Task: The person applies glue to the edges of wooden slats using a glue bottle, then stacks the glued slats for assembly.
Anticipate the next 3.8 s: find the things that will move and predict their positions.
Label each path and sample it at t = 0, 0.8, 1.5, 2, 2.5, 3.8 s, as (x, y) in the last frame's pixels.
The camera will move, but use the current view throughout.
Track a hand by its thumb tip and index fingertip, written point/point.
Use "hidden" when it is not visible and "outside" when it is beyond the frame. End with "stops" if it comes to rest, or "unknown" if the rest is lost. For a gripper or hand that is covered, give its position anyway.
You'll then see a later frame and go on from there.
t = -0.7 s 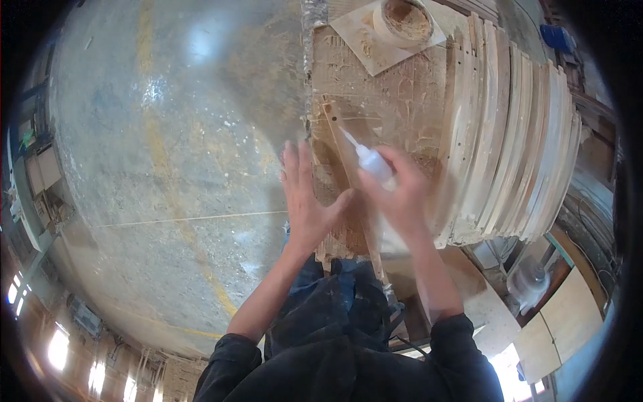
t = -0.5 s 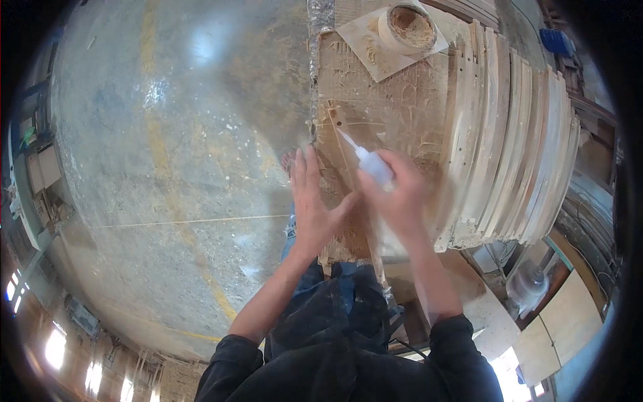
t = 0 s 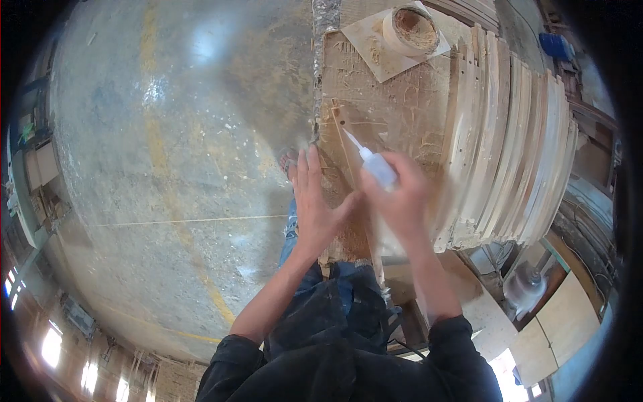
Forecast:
white plastic glue bottle: (377, 168) (382, 190) (392, 182) (377, 156) (377, 156) hidden
narrow wooden slat with holes: (363, 193) (362, 193) (362, 193) (359, 190) (360, 191) (21, 159)
right hand: (367, 174)/(381, 160) (372, 200)/(384, 188) (382, 191)/(393, 177) (364, 161)/(376, 150) (364, 160)/(376, 150) unknown

